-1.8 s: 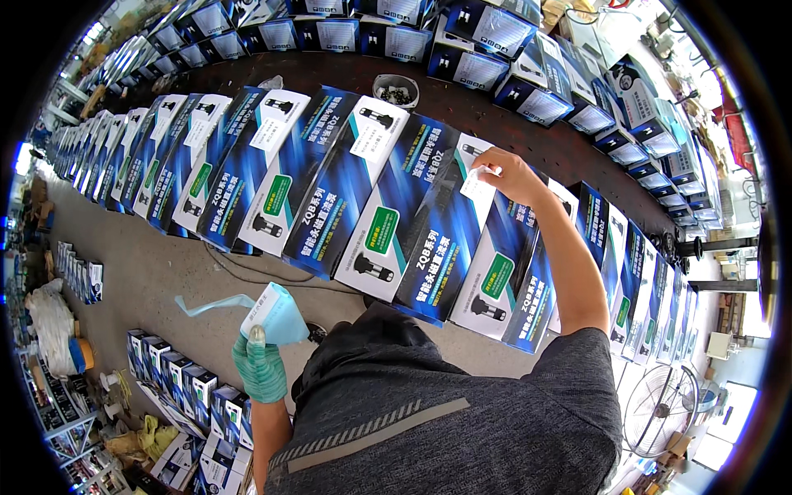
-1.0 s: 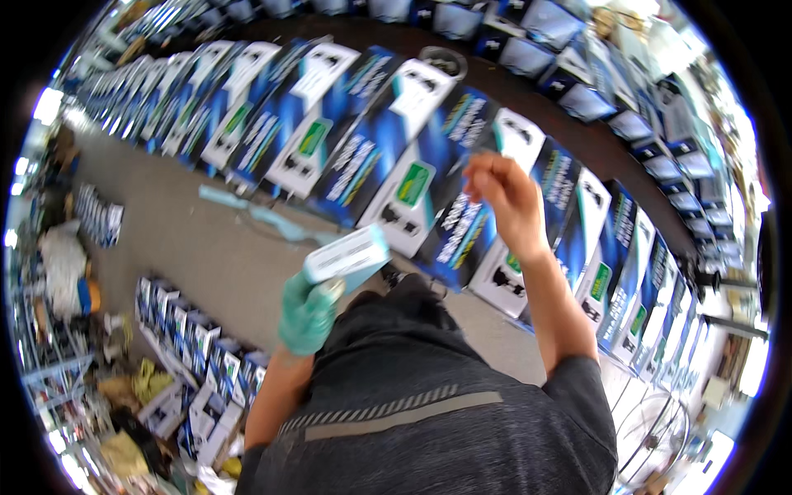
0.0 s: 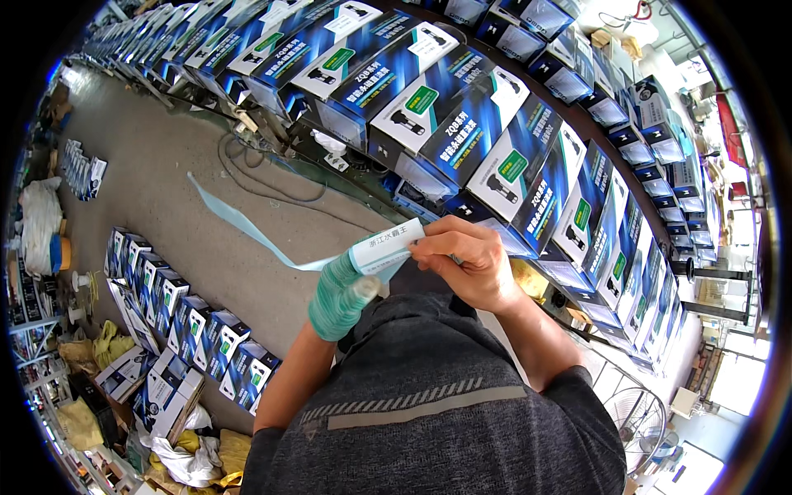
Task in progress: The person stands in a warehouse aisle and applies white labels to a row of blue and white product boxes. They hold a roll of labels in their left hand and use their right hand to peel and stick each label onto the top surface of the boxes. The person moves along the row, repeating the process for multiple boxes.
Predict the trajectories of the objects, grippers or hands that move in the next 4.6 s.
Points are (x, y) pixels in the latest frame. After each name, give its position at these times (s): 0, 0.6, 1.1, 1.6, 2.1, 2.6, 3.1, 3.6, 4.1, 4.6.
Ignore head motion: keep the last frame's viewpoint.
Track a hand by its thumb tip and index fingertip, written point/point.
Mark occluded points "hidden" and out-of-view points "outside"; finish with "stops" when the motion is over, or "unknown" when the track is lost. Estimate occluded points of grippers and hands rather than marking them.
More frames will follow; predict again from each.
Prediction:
label roll with light blue backing: (387, 247) (382, 235) (435, 249) (461, 254) (545, 234) (562, 240) (526, 241) (512, 254) (527, 258) (572, 275)
white printed label: (389, 240) (562, 196) (571, 161) (566, 157) stops
white printed label: hidden hidden hidden hidden hidden (560, 233) (602, 289) (619, 208) (616, 200) (616, 200)
left hand: (374, 275)/(386, 241) (375, 244)/(378, 232) (434, 264)/(422, 250) (464, 267)/(448, 249) (535, 256)/(525, 230) (563, 263)/(557, 228) (527, 236)/(516, 221) (518, 263)/(498, 246) (532, 267)/(511, 250) (577, 289)/(563, 260)
right hand: (425, 257)/(414, 248) (571, 191)/(569, 186) (572, 156)/(567, 147) (565, 150)/(559, 142) (578, 233)/(576, 204) (581, 246)/(582, 235) (614, 281)/(622, 278) (623, 200)/(621, 196) (620, 189)/(621, 174) (635, 185)/(630, 177)

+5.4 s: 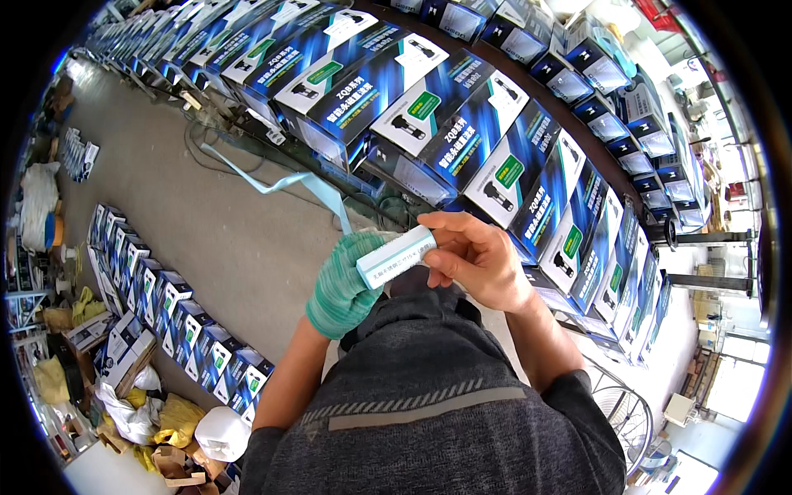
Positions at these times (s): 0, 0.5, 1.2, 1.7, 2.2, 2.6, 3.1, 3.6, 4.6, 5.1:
label roll with light blue backing: (396, 257) (424, 265) (443, 247) (426, 277) (456, 277) (505, 262) (555, 272) (537, 324) (535, 340) (536, 316)
white printed label: hidden (425, 266) (529, 295) (567, 172) (570, 166) stops
white printed label: hidden hidden hidden hidden hidden hidden hidden hidden (520, 323) (552, 348)
left hand: (387, 276)/(396, 251) (438, 315)/(426, 253) (427, 272)/(422, 240) (435, 298)/(414, 274) (464, 299)/(442, 275) (512, 282)/(495, 252) (545, 286)/(542, 261) (522, 333)/(533, 310) (525, 349)/(520, 328) (528, 322)/(529, 307)
right hand: (432, 256)/(420, 223) (459, 267)/(450, 243) (554, 282)/(556, 280) (573, 164)/(569, 157) (572, 153)/(573, 140) (584, 149)/(580, 141) (575, 275)/(582, 245) (560, 323)/(562, 292) (558, 347)/(563, 342) (586, 353)/(592, 356)

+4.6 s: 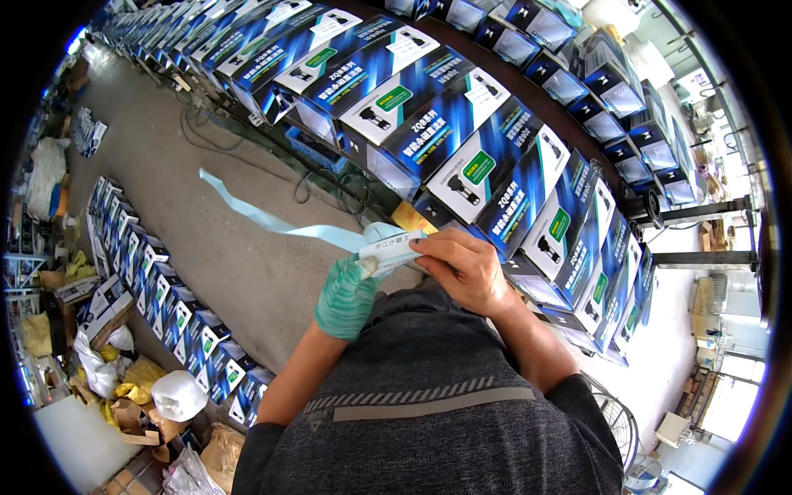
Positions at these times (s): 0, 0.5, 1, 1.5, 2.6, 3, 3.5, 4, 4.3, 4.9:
label roll with light blue backing: (391, 252) (416, 239) (400, 262) (413, 276) (506, 258) (509, 259) (457, 234) (484, 259) (495, 266) (548, 284)
white printed label: (392, 245) (449, 274) (554, 173) (544, 161) stops
white printed label: hidden hidden hidden hidden (508, 257) (511, 259) (591, 292) (602, 219) stops
left hand: (379, 263)/(391, 249) (391, 236)/(411, 231) (382, 264)/(391, 255) (397, 288)/(400, 269) (492, 283)/(492, 260) (503, 287)/(500, 253) (460, 249)/(443, 233) (490, 280)/(470, 255) (501, 286)/(483, 263) (546, 301)/(542, 277)
right hand: (422, 262)/(416, 246) (477, 282)/(476, 280) (557, 164)/(553, 158) (545, 147)/(542, 133) (530, 264)/(527, 241) (536, 264)/(538, 254) (602, 278)/(606, 276) (605, 213)/(601, 206) (602, 208)/(602, 194) (617, 210)/(610, 201)

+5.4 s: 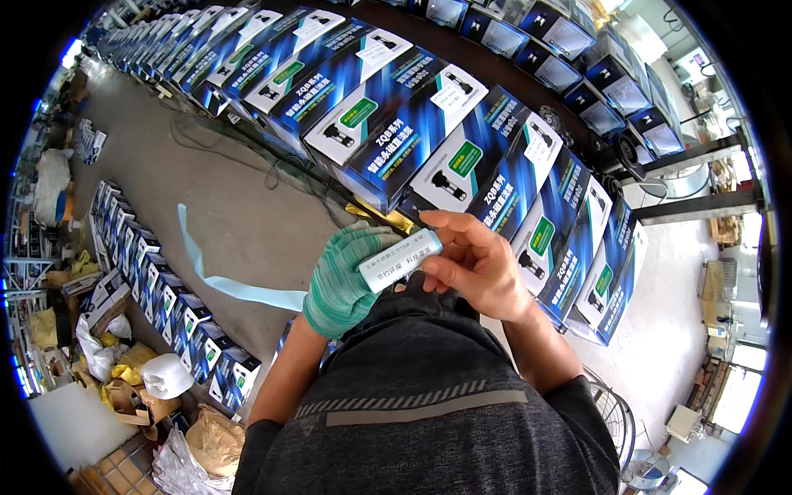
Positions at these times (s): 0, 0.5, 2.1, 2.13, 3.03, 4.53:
label roll with light blue backing: (400, 260) (397, 292) (460, 297) (460, 297) (534, 289) (551, 290)
white printed label: hidden (400, 289) (587, 220) (586, 218) hidden (618, 224)
left hand: (393, 275)/(404, 251) (374, 305)/(391, 276) (459, 316)/(439, 287) (459, 319)/(439, 290) (528, 311)/(527, 291) (557, 345)/(537, 273)
right hand: (428, 265)/(422, 221) (425, 306)/(419, 274) (599, 213)/(595, 204) (596, 210)/(592, 202) (600, 234)/(596, 212) (631, 317)/(632, 317)

